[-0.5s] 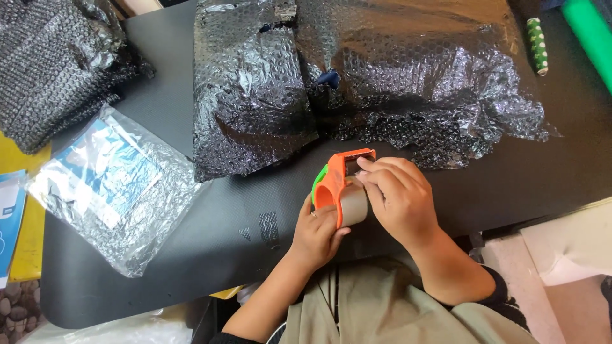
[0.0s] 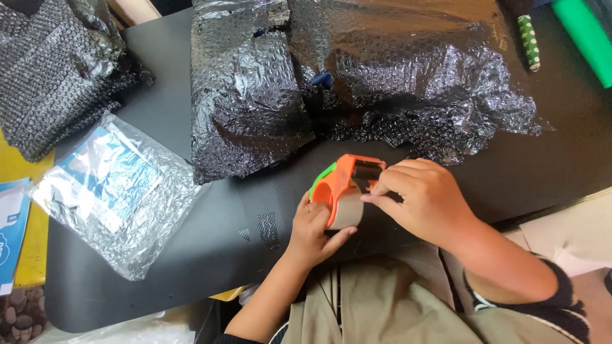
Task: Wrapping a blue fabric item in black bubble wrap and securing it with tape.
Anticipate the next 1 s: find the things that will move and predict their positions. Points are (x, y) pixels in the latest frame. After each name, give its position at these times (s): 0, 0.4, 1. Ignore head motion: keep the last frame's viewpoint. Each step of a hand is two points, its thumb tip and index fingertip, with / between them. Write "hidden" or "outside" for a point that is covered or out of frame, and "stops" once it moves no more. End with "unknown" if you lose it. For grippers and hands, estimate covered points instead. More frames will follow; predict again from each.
orange and green tape dispenser with clear tape: (345, 192) (354, 200) (352, 206)
left hand: (354, 228)/(332, 223) (351, 240)/(326, 231) (343, 241)/(327, 237)
right hand: (369, 191)/(381, 194) (410, 197)/(430, 199) (401, 144)/(418, 146)

